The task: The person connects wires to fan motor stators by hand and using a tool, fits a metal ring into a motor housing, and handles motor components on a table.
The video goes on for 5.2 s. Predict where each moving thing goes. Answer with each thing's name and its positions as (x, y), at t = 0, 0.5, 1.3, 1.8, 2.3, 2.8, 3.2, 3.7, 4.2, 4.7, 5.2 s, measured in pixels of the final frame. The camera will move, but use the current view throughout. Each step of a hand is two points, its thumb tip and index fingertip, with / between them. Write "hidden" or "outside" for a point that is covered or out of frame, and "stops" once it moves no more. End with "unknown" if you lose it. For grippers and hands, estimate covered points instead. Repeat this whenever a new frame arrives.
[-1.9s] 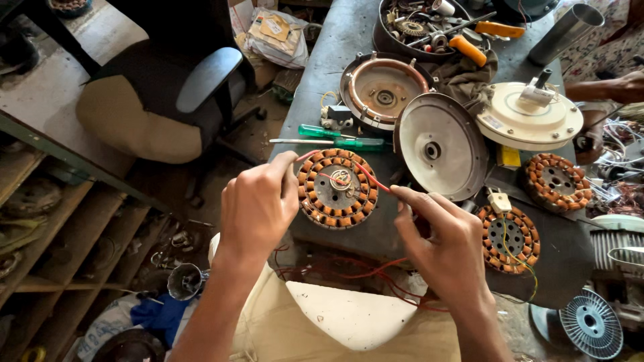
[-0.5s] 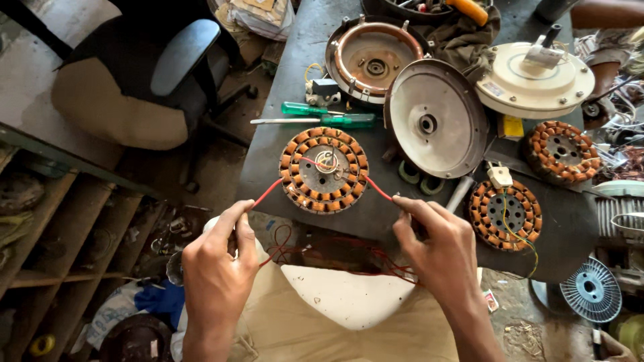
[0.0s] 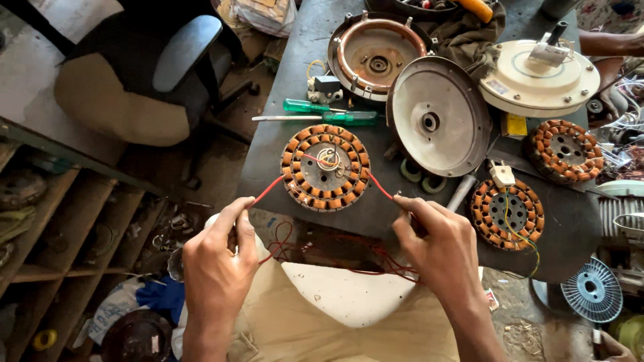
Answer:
red test lead wire: (268, 190) (269, 188) (268, 188) (267, 185) (272, 187) (270, 189) (279, 199) (281, 203) (278, 201) (287, 208) (292, 212)
red test lead wire: (380, 187) (382, 187) (379, 186) (372, 194) (371, 194) (365, 210) (365, 207) (321, 211) (357, 208) (366, 207) (366, 206)
left hand: (244, 216)/(245, 199) (247, 216)/(248, 198) (247, 215)/(248, 197) (246, 213)/(247, 194) (251, 216)/(253, 196) (252, 216)/(253, 197) (255, 234)/(256, 207) (256, 238)/(258, 209) (255, 232)/(256, 209) (263, 242)/(264, 216) (270, 248)/(271, 222)
right hand: (401, 217)/(399, 197) (402, 217)/(401, 197) (401, 211)/(398, 190) (392, 221)/(390, 204) (392, 217)/(389, 200) (384, 231)/(383, 217) (384, 229)/(383, 212) (342, 235)/(339, 218) (372, 233)/(374, 215) (381, 231)/(384, 216) (382, 228)/(385, 213)

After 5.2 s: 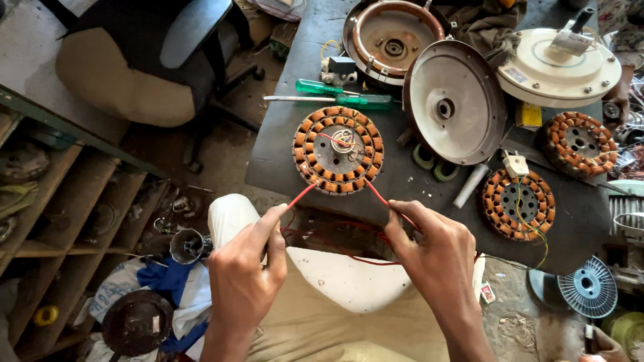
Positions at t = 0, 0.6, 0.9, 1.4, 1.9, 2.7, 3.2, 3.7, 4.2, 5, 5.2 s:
red test lead wire: (301, 195) (300, 196) (301, 195) (306, 196) (307, 198) (315, 201) (324, 203) (321, 203) stops
red test lead wire: (376, 193) (373, 196) (384, 181) (376, 191) (372, 187) (362, 191) (366, 194) (386, 172) (384, 172) (363, 197) (362, 197)
left hand: (276, 231)/(279, 204) (275, 230)/(278, 205) (276, 229)/(278, 206) (279, 231)/(280, 205) (281, 228)/(285, 206) (291, 232)/(294, 207) (299, 234)/(302, 208) (298, 235)/(300, 210) stops
right hand: (391, 216)/(395, 202) (390, 219)/(393, 204) (395, 213)/(396, 193) (387, 221)/(387, 204) (386, 221)/(385, 198) (379, 224)/(374, 202) (380, 227)/(378, 204) (399, 202)/(395, 182) (398, 202)/(395, 181) (382, 230)/(375, 206) (380, 232)/(374, 206)

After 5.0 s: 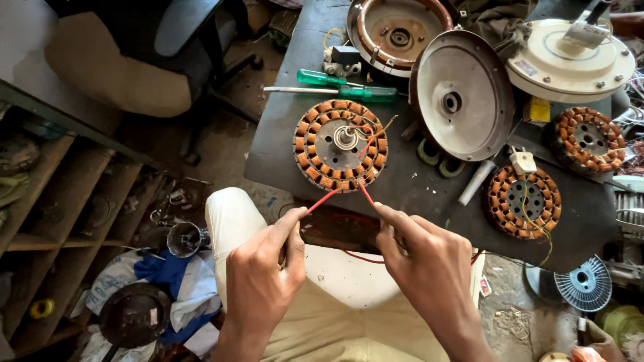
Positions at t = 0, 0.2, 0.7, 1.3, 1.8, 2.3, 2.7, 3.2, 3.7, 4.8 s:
red test lead wire: (322, 201) (321, 201) (327, 198) (328, 200) (327, 200) (327, 211) (325, 230) (342, 234) (368, 237) (359, 233)
red test lead wire: (367, 195) (366, 195) (378, 188) (379, 188) (377, 197) (376, 210) (379, 247) (372, 240) (391, 239) (386, 253)
left hand: (297, 233)/(300, 208) (297, 233)/(300, 207) (302, 231)/(305, 207) (305, 232)/(307, 208) (306, 229)/(306, 207) (305, 240)/(308, 226) (330, 256)/(332, 253) (357, 250)/(354, 246) (371, 257)/(369, 259) (365, 264)/(356, 261)
right hand: (387, 230)/(380, 204) (385, 231)/(378, 205) (394, 218)/(389, 196) (396, 221)/(390, 199) (390, 229)/(386, 206) (390, 243)/(388, 218) (378, 266)/(379, 257) (377, 254)/(377, 244) (383, 252)/(389, 245) (464, 257)/(465, 262)

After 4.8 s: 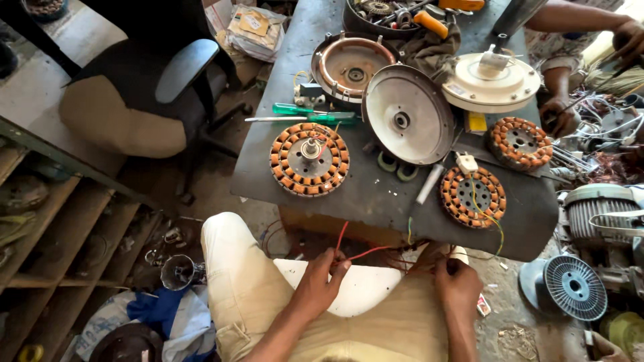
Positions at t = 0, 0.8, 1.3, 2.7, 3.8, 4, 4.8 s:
red test lead wire: (341, 236) (313, 237) hidden hidden hidden hidden hidden
left hand: (348, 263)/(340, 262) (323, 249)/(312, 231) (341, 256)/(343, 243) (345, 229)/(355, 215) (259, 126)/(257, 117) (259, 128)/(259, 121) (260, 135)/(258, 124)
right hand: (442, 257)/(445, 264) (346, 272)/(351, 266) (351, 270)/(353, 267) (342, 269)/(341, 262) (323, 254)/(325, 245) (310, 245)/(313, 241) (341, 189)/(345, 173)

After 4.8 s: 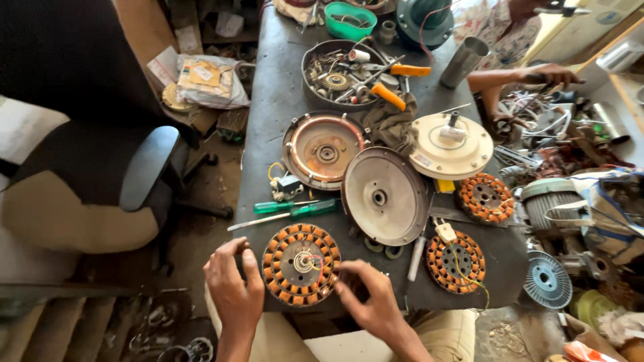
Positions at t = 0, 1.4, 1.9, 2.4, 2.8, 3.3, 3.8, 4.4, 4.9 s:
copper-wound fan stator with shaft and lead wires: (301, 264) (277, 246) (274, 249) stops
grey dished motor cover with brown rim: (384, 196) (384, 196) (384, 196) (392, 188) (366, 100) (348, 67) stops
left hand: (248, 254)/(243, 242) (283, 243)/(279, 234) (245, 264)/(240, 235) (252, 264)/(252, 237) (258, 261)/(254, 238) (259, 262)/(257, 240) stops
right hand: (339, 286)/(340, 270) (331, 307)/(324, 294) (377, 258)/(384, 237) (399, 229)/(397, 214) (399, 135)/(401, 126) (355, 115)/(352, 100) (323, 191)/(328, 174) (309, 184)/(331, 181) (308, 183)/(331, 181)

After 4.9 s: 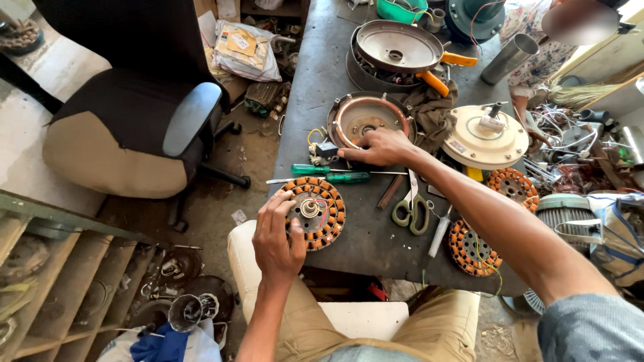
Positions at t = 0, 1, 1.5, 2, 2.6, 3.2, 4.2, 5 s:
copper-coloured metal rotor ring: (371, 125) (411, 127) (360, 121) (354, 120) (357, 124) (364, 121) (359, 113) (385, 104)
long flat metal file: (494, 201) (494, 201) (494, 201) (469, 202) (501, 233) (475, 206) (463, 186) (511, 251)
left hand: (293, 218)/(293, 201) (388, 226)/(392, 207) (388, 159)/(366, 149) (378, 166)/(361, 144) (387, 169)/(371, 144) (389, 172)/(383, 149) (398, 148)/(381, 135) (410, 125)/(396, 111)
right hand: (341, 155)/(360, 159) (399, 269)/(401, 262) (523, 251)/(534, 234) (515, 222)/(515, 214) (532, 269)/(540, 267) (494, 254)/(499, 242) (469, 235)/(470, 224) (503, 301)/(508, 289)

